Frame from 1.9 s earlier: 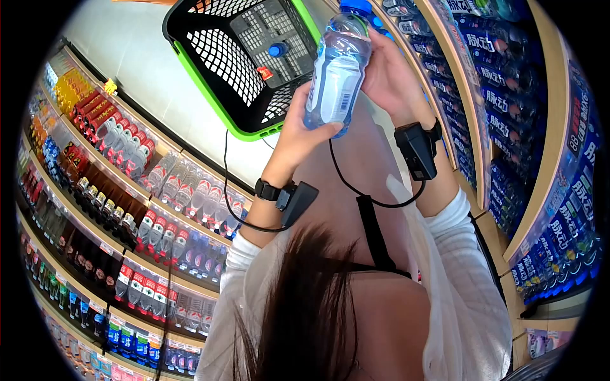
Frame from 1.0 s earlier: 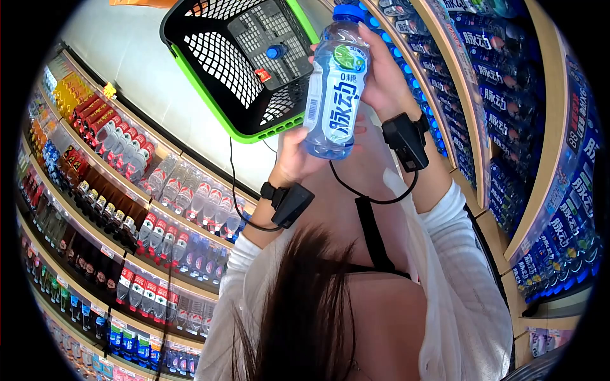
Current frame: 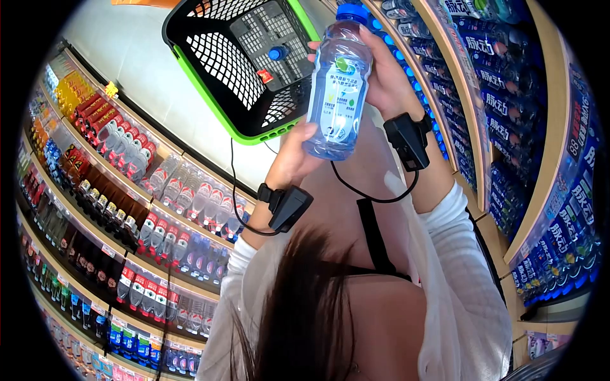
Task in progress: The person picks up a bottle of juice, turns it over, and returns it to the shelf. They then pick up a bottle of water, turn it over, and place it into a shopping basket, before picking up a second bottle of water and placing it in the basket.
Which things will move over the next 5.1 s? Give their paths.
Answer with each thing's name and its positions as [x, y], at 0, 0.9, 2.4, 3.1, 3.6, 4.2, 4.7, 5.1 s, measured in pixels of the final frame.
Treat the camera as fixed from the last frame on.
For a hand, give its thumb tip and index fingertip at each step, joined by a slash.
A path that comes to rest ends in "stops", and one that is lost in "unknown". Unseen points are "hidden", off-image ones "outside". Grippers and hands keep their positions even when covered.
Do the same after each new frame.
clear Mizone bottle with white label and blue cap: [339, 86] [338, 87] [350, 104] [352, 107] [347, 78] [340, 86] [341, 98] [344, 90]
left hand: [310, 120]/[339, 104] [313, 124]/[347, 101] [355, 140]/[331, 90] [355, 132]/[332, 87] [361, 128]/[327, 77] [349, 113]/[339, 88] [335, 112]/[337, 91] [327, 86]/[343, 79]
right hand: [361, 29]/[328, 32] [354, 25]/[321, 33] [360, 142]/[334, 78] [363, 147]/[334, 83] [339, 90]/[342, 41] [383, 52]/[354, 38] [380, 57]/[354, 46] [348, 50]/[328, 57]

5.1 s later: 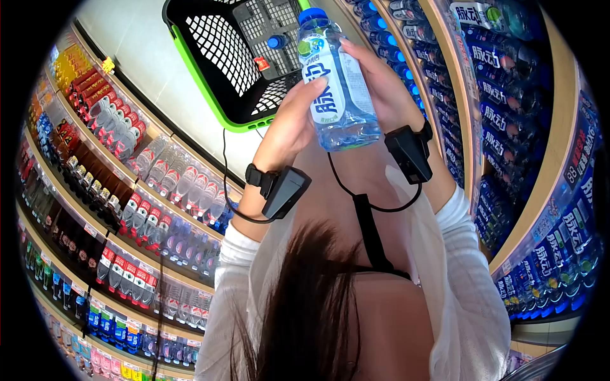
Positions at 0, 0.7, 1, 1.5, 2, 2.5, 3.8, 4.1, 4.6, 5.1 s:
clear Mizone bottle with white label and blue cap: [335, 86] [336, 80] [330, 64] [289, 72] [259, 76] [258, 60] [282, 59] stops
left hand: [318, 79]/[336, 74] [324, 85]/[331, 83] [342, 113]/[313, 83] [266, 97]/[290, 91] [232, 108]/[253, 97] [226, 100]/[234, 93] [229, 61]/[240, 56] [300, 12]/[318, 10] [438, 15]/[431, 2] [490, 33]/outside
right hand: [345, 44]/[323, 50] [341, 35]/[319, 47] [347, 26]/[334, 27] [304, 11]/[288, 22] [271, 22]/[265, 28] [257, 61]/[265, 45] outside unknown

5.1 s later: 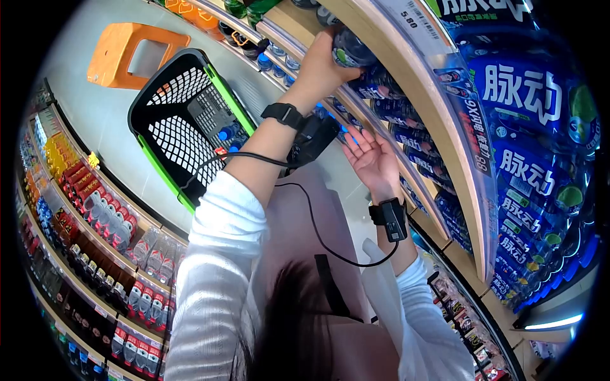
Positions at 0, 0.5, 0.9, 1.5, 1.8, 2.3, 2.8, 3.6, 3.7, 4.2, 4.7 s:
clear Mizone bottle with white label and blue cap: [353, 48] [280, 55] [230, 165] [214, 186] [211, 190] [215, 188] [220, 183] [224, 180] [223, 182] [217, 179] [214, 183]
left hand: [359, 71]/[345, 30] [311, 84]/[285, 46] [228, 171]/[234, 151] [195, 197]/[220, 192] [193, 200]/[216, 192] [194, 198]/[219, 191] [198, 195]/[222, 189] [195, 196]/[218, 190] [198, 200]/[223, 196] [210, 207]/[208, 192] [219, 212]/[207, 197]
right hand: [379, 134]/[365, 131] [363, 141]/[348, 137] [265, 113]/[253, 110] [199, 133]/[199, 139] [201, 134]/[197, 143] [209, 130]/[202, 138] [212, 128]/[206, 135] [230, 122]/[213, 133] [231, 122]/[211, 134] [218, 138]/[212, 140] [208, 148]/[209, 148]

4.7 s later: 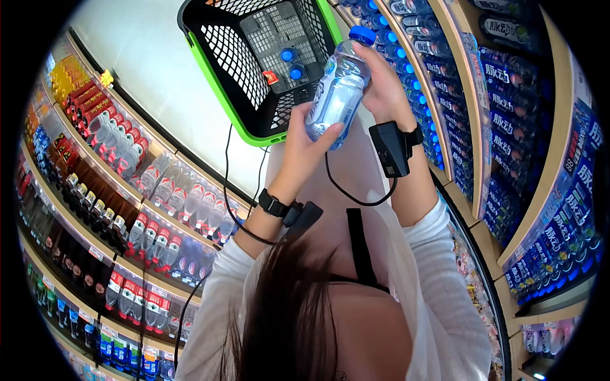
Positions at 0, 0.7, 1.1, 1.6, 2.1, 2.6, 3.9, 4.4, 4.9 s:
clear Mizone bottle with white label and blue cap: [338, 90] [326, 79] [296, 84] [267, 33] [280, 35] [285, 34] stops
Mizone bottle with dark blue label: [508, 71] [508, 71] [508, 71] [508, 71] [508, 71] [508, 71] [483, 30] [435, 81] [524, 74]
left hand: [341, 127]/[316, 106] [326, 116]/[301, 94] [286, 112]/[270, 95] [260, 117]/[256, 108] [247, 100]/[251, 95] [359, 8]/outside [505, 57]/[483, 16] [449, 108]/[438, 62] [520, 92]/[530, 54]
right hand: [357, 45]/[351, 47] [343, 31]/[334, 35] [294, 51]/[301, 48] [264, 34]/[278, 26] [272, 37]/[286, 29] [399, 43]/[388, 39] [465, 118]/[457, 112] [480, 88]/[466, 69] [480, 129]/[465, 118]

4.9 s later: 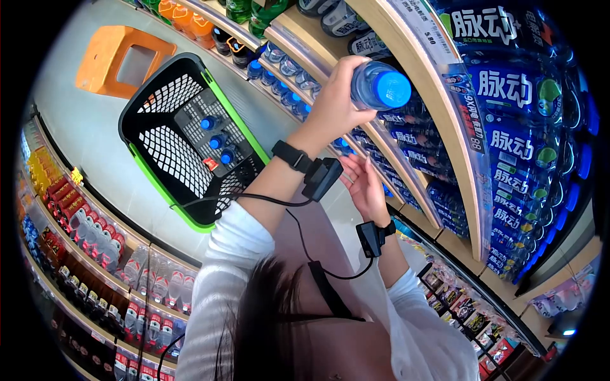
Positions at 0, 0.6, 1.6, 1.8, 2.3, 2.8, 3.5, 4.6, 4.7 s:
Mizone bottle with dark blue label: [376, 87] [398, 80] [380, 82] stops
clear Mizone bottle with white label and blue cap: outside outside outside outside [315, 4] [257, 95] [210, 168] [218, 167] [217, 168]
left hand: [375, 109]/[366, 63] [388, 98]/[389, 70] [327, 9]/outside [322, 5]/outside [310, 23]/[294, 3] [259, 110]/[239, 91] [218, 217]/[201, 179] [235, 206]/[208, 187] [234, 204]/[199, 186]
right hand: [369, 160]/[352, 156] [373, 141]/[356, 139] [355, 135]/[335, 137] unknown

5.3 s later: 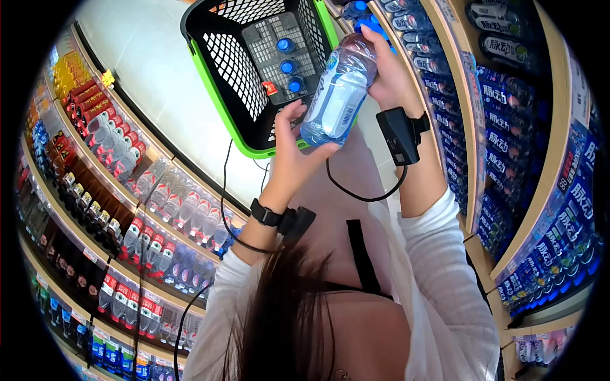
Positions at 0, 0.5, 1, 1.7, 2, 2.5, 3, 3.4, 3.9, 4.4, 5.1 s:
clear Mizone bottle with white label and blue cap: [340, 90] [339, 97] [339, 103] [338, 108] [345, 110] [363, 117] [367, 123] [368, 126] [348, 135] [338, 127] [342, 112]
left hand: [335, 144]/[301, 104] [342, 152]/[323, 113] [347, 158]/[325, 118] [344, 160]/[323, 124] [348, 162]/[332, 125] [359, 166]/[344, 130] [357, 168]/[348, 135] [358, 175]/[349, 136] [340, 174]/[336, 129] [330, 170]/[325, 123] [334, 160]/[326, 125]
right hand: [366, 28]/[352, 37] [348, 32]/[337, 39] [350, 36]/[337, 44] [353, 40]/[332, 48] [370, 41]/[348, 49] [395, 56]/[374, 59] [403, 69]/[382, 68] [402, 77]/[382, 72] [354, 139]/[349, 110] [344, 131]/[330, 99] [376, 58]/[348, 56]

